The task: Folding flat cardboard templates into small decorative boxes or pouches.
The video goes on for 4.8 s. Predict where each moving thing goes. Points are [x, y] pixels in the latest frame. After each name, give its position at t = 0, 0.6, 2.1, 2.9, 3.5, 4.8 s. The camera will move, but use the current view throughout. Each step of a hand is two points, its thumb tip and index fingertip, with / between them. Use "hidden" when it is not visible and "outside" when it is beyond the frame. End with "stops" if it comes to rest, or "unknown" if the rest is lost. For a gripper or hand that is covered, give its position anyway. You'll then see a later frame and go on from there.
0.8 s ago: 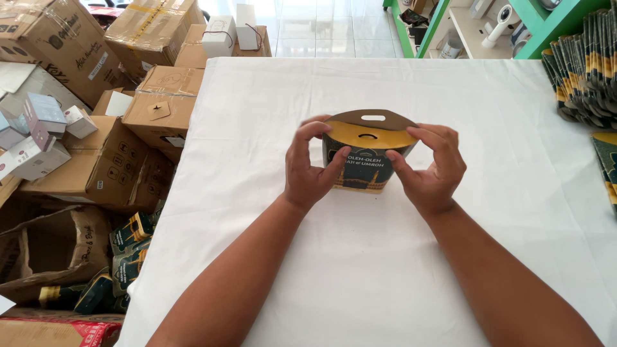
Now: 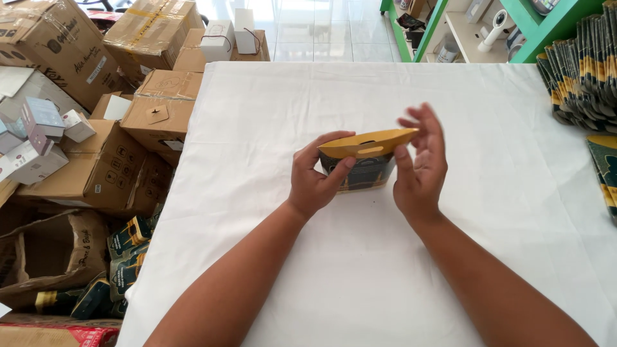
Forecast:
dark green and gold gift box with cord handle: [364, 162] [366, 159] [365, 158] [356, 160] [359, 162] [366, 130]
left hand: [357, 159]/[353, 134] [352, 145]/[355, 139] [311, 135]/[353, 141] [373, 175]/[362, 150] [362, 166]/[349, 141] [341, 150]/[349, 136]
right hand: [399, 148]/[418, 109] [401, 142]/[383, 136] [407, 132]/[374, 139] [370, 156]/[370, 156] [365, 97]/[355, 73] [362, 182]/[365, 148]

